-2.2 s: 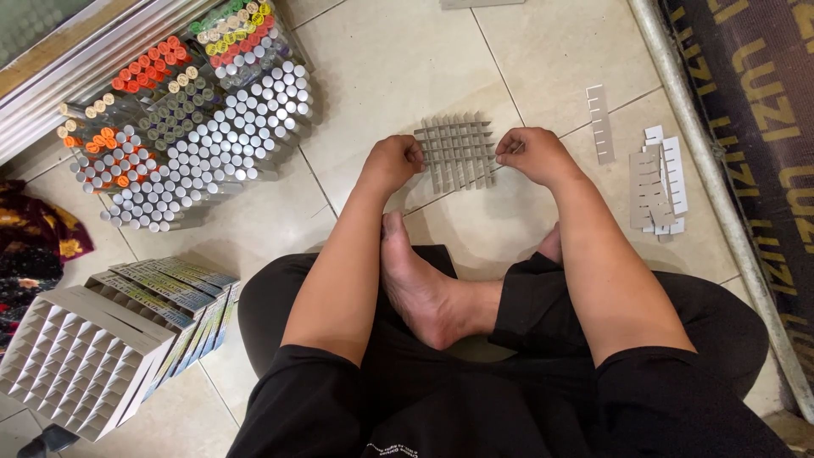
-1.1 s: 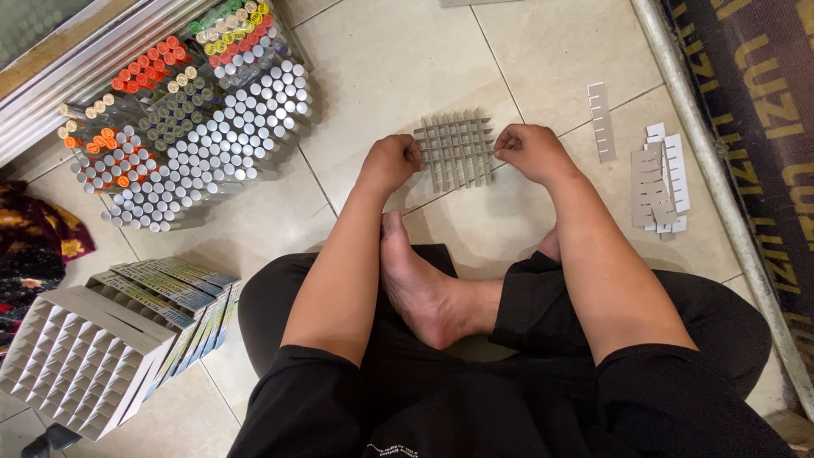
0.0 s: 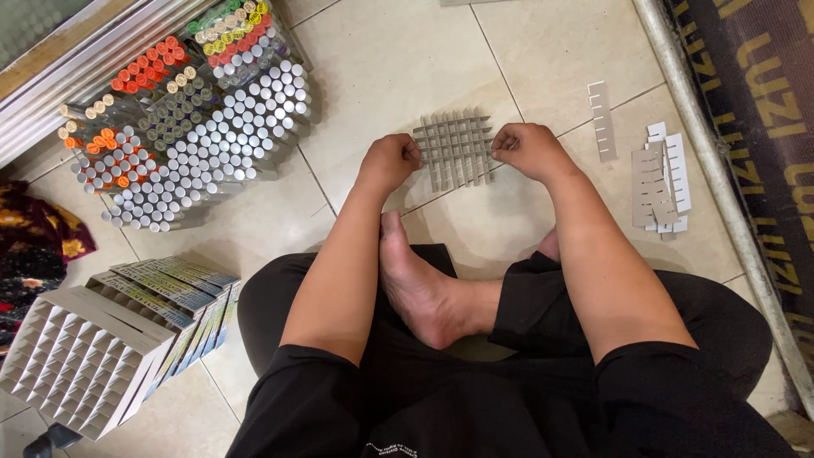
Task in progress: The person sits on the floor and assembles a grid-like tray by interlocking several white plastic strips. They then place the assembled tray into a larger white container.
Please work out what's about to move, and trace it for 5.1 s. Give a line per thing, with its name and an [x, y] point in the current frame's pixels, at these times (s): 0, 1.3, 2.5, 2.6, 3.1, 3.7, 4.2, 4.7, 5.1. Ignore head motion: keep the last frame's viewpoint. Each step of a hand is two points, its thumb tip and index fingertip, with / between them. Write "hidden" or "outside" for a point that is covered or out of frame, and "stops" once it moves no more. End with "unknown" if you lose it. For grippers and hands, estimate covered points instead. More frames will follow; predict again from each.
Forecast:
slotted divider strip: [602, 121] [602, 121] [602, 121] [602, 121] [602, 121] [599, 120] [597, 119] [566, 110] [456, 154]
left hand: [416, 165]/[416, 162] [414, 161]/[412, 157] [411, 177]/[403, 183] [413, 180]/[402, 184] [431, 262]/[432, 256] [378, 215]/[385, 216] [392, 154]/[388, 167] [400, 161]/[397, 162] [420, 166]/[417, 150]
right hand: [495, 157]/[495, 150] [491, 156]/[494, 151] [515, 158]/[523, 164] [520, 159]/[529, 169] [570, 168]/[575, 159] [600, 155]/[615, 159] [602, 151]/[613, 143] [583, 136]/[591, 132] [502, 155]/[499, 146]

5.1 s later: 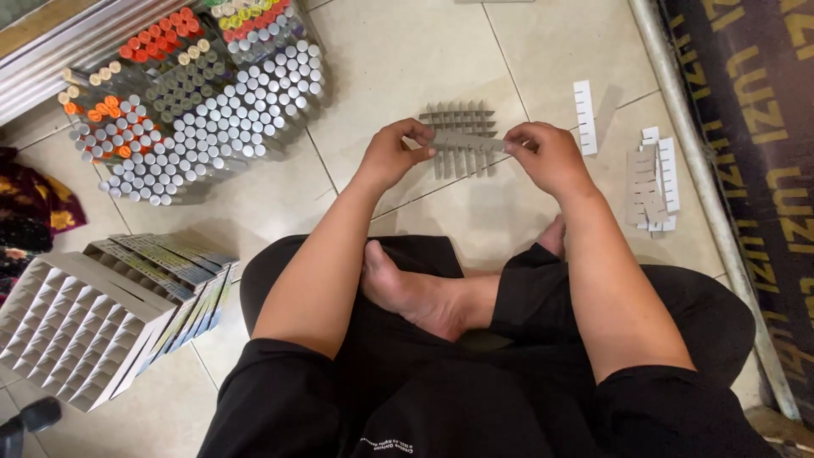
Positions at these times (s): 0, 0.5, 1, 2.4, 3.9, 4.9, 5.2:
left hand: [432, 152]/[429, 136] [431, 151]/[431, 144] [429, 151]/[430, 145] [424, 155]/[424, 150] [422, 165]/[420, 160] [427, 173]/[419, 171] [431, 175]/[419, 175]

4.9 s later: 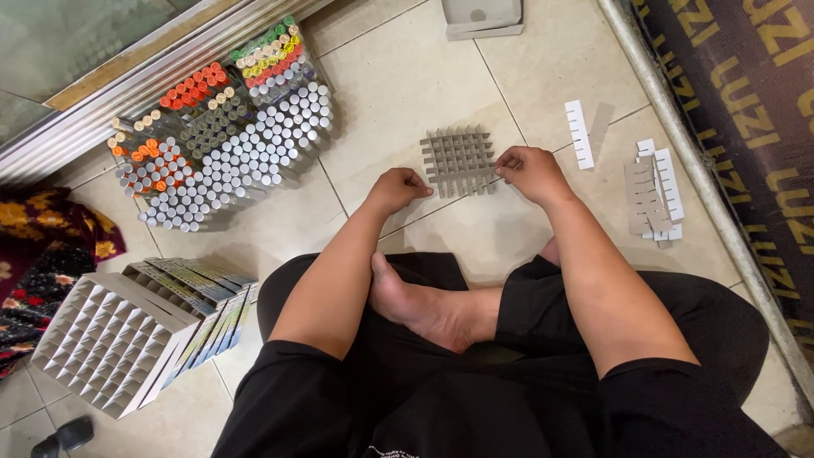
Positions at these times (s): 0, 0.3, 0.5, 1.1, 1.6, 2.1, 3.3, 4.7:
slotted divider strip: [579, 134] [579, 134] [579, 134] [579, 134] [579, 134] [579, 134] [529, 138] [435, 147]
left hand: [429, 193]/[422, 191] [433, 194]/[422, 195] [438, 194]/[421, 196] [440, 195]/[421, 199] [432, 185]/[422, 190] [430, 183]/[424, 188] [428, 165]/[427, 175] [428, 148]/[424, 149]
right hand: [501, 172]/[499, 166] [500, 172]/[498, 166] [500, 173]/[499, 167] [500, 174]/[499, 168] [502, 175]/[501, 169] [504, 174]/[502, 169] [532, 145]/[533, 133] [469, 169]/[467, 165]

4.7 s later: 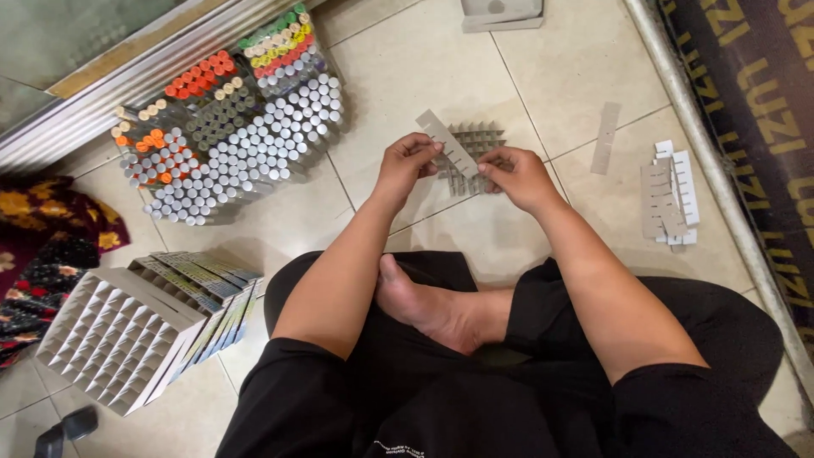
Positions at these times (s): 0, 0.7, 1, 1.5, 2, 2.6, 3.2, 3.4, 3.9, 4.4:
slotted divider strip: [448, 144] [467, 156] [480, 174] [479, 181] [477, 181] stops
left hand: [441, 144]/[436, 146] [449, 153]/[442, 149] [444, 187]/[438, 183] [448, 198]/[435, 195] stops
right hand: [481, 167]/[479, 163] [504, 165]/[501, 157] [522, 175]/[522, 168] [518, 180]/[517, 176] [517, 178]/[516, 175] [517, 179]/[515, 176] stops

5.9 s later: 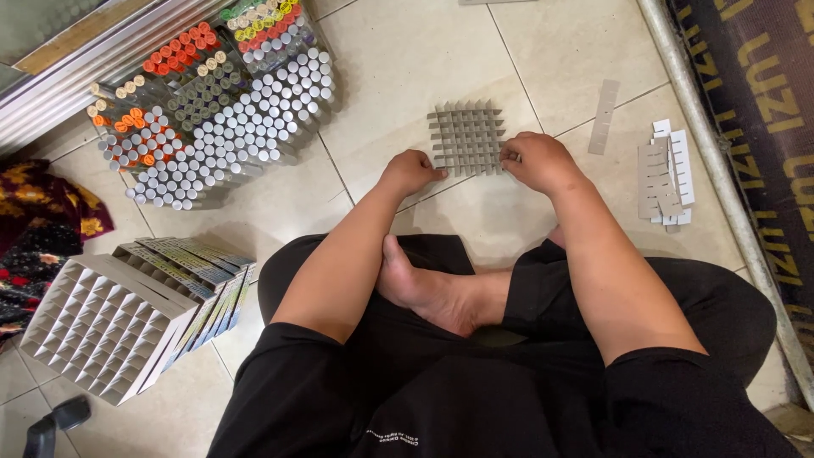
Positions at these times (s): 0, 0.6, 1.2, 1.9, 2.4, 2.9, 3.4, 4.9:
left hand: [445, 174]/[430, 177] [441, 167]/[426, 175] [441, 156]/[419, 138] [448, 154]/[437, 111] [447, 150]/[440, 114] [451, 155]/[442, 153] [449, 208]/[437, 206] [431, 184]/[423, 196]
right hand: [507, 162]/[506, 160] [508, 163]/[507, 160] [491, 141]/[503, 97] [463, 150]/[472, 113] [463, 154]/[473, 116] [441, 204]/[440, 168] [447, 253]/[438, 218] [515, 117]/[508, 108]

